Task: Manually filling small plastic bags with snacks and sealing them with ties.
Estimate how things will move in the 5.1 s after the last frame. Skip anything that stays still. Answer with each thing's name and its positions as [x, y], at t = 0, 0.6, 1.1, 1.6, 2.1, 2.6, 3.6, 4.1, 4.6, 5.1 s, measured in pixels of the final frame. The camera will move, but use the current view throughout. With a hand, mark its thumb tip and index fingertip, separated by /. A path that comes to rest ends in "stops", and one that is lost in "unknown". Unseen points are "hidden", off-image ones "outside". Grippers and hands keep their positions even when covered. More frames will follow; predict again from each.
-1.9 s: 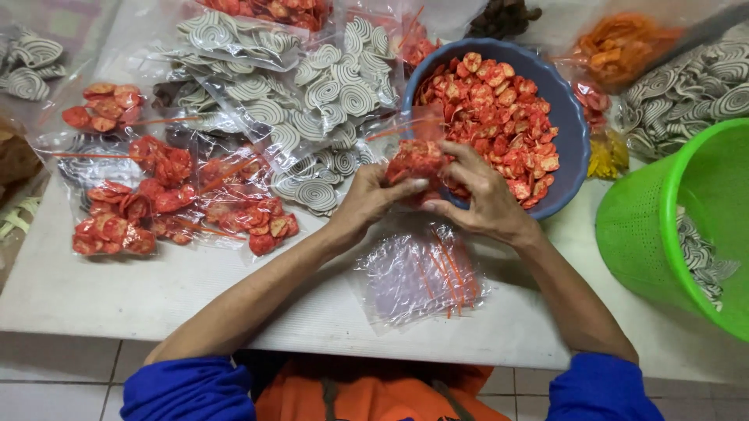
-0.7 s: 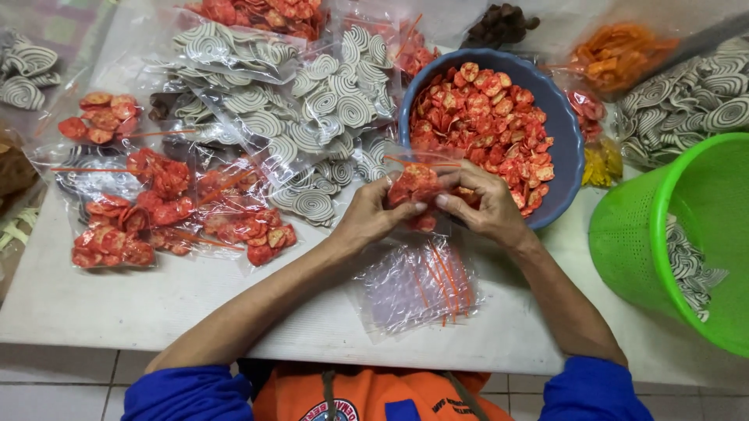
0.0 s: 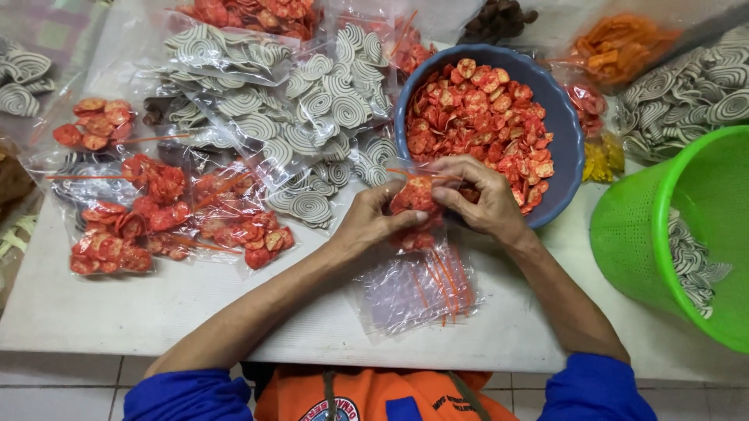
small clear bag of red chips: [415, 208] [415, 211] [415, 216] [417, 219] [418, 226] [421, 232] [423, 238] [418, 234] [415, 228] [413, 219]
left hand: [436, 220]/[430, 208] [431, 223]/[428, 204] [434, 220]/[429, 210] [430, 227]/[429, 209] [432, 232]/[431, 216] [434, 239]/[431, 226] [438, 246]/[436, 235] [428, 232]/[431, 217] [431, 236]/[433, 217] [418, 214]/[421, 197]
right hand: [431, 194]/[432, 183] [445, 186]/[440, 182] [444, 188]/[443, 190] [445, 191]/[445, 193] [442, 192]/[441, 191] [437, 196]/[438, 195] [434, 201]/[431, 198] [435, 196]/[431, 190] [434, 198]/[433, 188] [435, 188]/[433, 182]

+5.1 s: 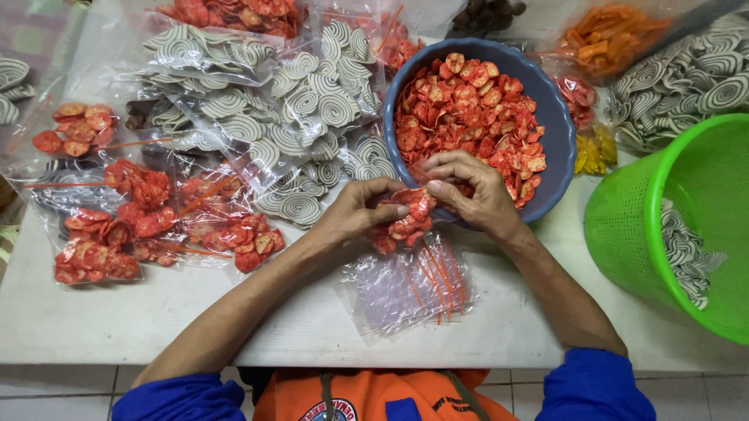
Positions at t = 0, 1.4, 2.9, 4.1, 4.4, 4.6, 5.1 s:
small clear bag of red chips: [404, 218] [398, 200] [397, 197] [408, 212] stops
left hand: [408, 212]/[411, 195] [390, 189]/[392, 174] [398, 191]/[397, 175] [415, 210]/[417, 195] stops
right hand: [425, 186]/[423, 180] [434, 180]/[430, 175] [439, 178]/[437, 186] [431, 180]/[429, 186] stops

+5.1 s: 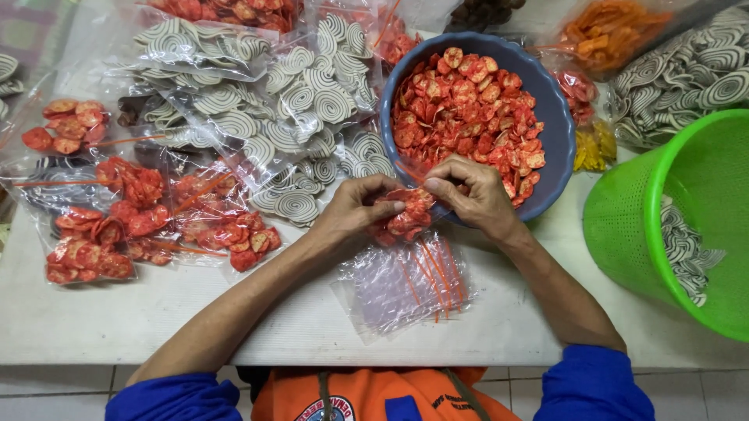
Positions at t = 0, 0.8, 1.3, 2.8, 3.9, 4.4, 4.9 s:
small clear bag of red chips: [405, 212] [407, 221] [407, 219] [372, 157] [262, 100] [261, 109] [261, 109]
left hand: [412, 214]/[414, 197] [411, 218]/[411, 207] [416, 222]/[415, 214] [358, 151]/[359, 136] [241, 89]/[228, 70] [361, 163]/[360, 169] [416, 257]/[425, 246]
right hand: [425, 181]/[422, 184] [419, 187]/[417, 178] [423, 183]/[417, 180] [430, 173]/[424, 159] stops

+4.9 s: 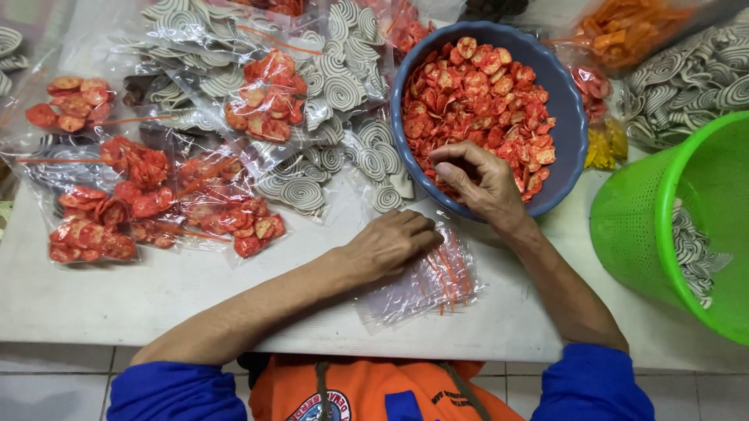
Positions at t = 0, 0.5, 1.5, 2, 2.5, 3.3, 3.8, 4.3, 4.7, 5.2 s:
empty clear zip bag with red strip: hidden [421, 279] [425, 249] [417, 229] [420, 232] [420, 234] [426, 134] [446, 160] [451, 170] [443, 177]
left hand: [420, 252]/[429, 241] [438, 265]/[451, 253] [422, 222]/[426, 221] [409, 186]/[400, 172] [408, 188]/[411, 184] [409, 191]/[411, 189] [367, 149]/[370, 146] [412, 187]/[410, 182] [409, 184]/[408, 180] [410, 184]/[414, 176]
right hand: [439, 166]/[432, 152] [439, 166]/[430, 153] [439, 167]/[430, 154] [429, 188]/[426, 180] [428, 187]/[424, 182] [429, 185]/[424, 182] [458, 153]/[478, 116] [464, 148]/[462, 135] [438, 170]/[449, 142] [425, 181]/[420, 172]

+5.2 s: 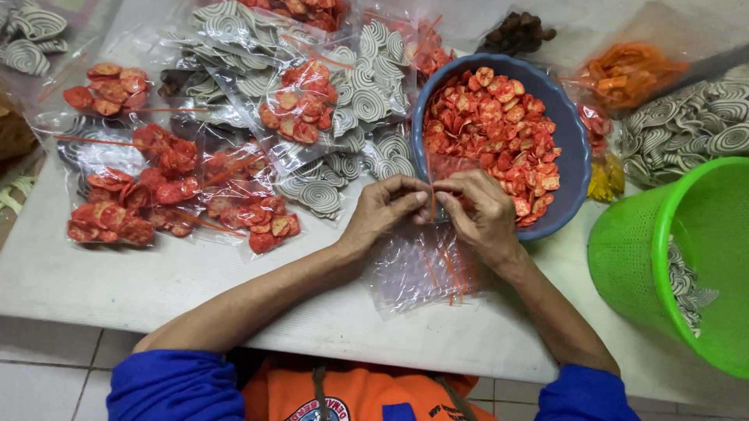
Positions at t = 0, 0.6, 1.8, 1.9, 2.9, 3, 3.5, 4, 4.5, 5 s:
left hand: [427, 195]/[431, 188] [428, 200]/[426, 196] [430, 199]/[433, 203] [427, 200]/[429, 205] [424, 199]/[423, 190] [425, 199]/[422, 192] [428, 199]/[422, 196] [424, 194]/[425, 195] [427, 204]/[431, 206] [433, 206]/[432, 204]
right hand: [441, 193]/[437, 185] [429, 206]/[430, 192] [441, 196]/[438, 196] [444, 193]/[441, 195] [431, 202]/[431, 195] [431, 203]/[431, 197] [427, 207]/[430, 196] [425, 208]/[431, 197] [433, 202]/[435, 201] [437, 199]/[437, 202]

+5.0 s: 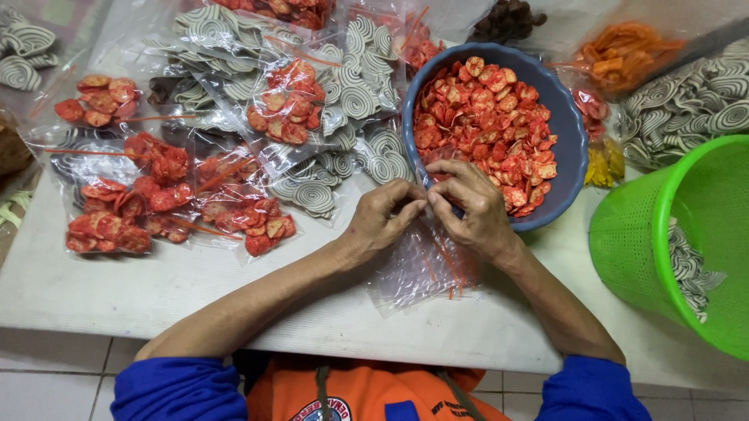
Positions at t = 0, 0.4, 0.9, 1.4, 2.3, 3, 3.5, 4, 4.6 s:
empty clear zip bag with red strip: [445, 191] [442, 189] [442, 190] [441, 192] [439, 187] [440, 189] [440, 190] [440, 190] [436, 222]
left hand: [427, 200]/[426, 198] [424, 196]/[425, 199] [419, 195]/[421, 200] [424, 195]/[425, 200] [426, 193]/[423, 190] [418, 193]/[425, 194] [422, 196]/[425, 199] [422, 196]/[421, 199] [391, 209]/[386, 207]
right hand: [429, 193]/[431, 195] [419, 205]/[426, 195] [426, 196]/[425, 195] [428, 193]/[427, 193] [423, 200]/[423, 193] [434, 193]/[430, 194] [435, 196]/[432, 195] [428, 195]/[425, 193] [439, 206]/[442, 160]

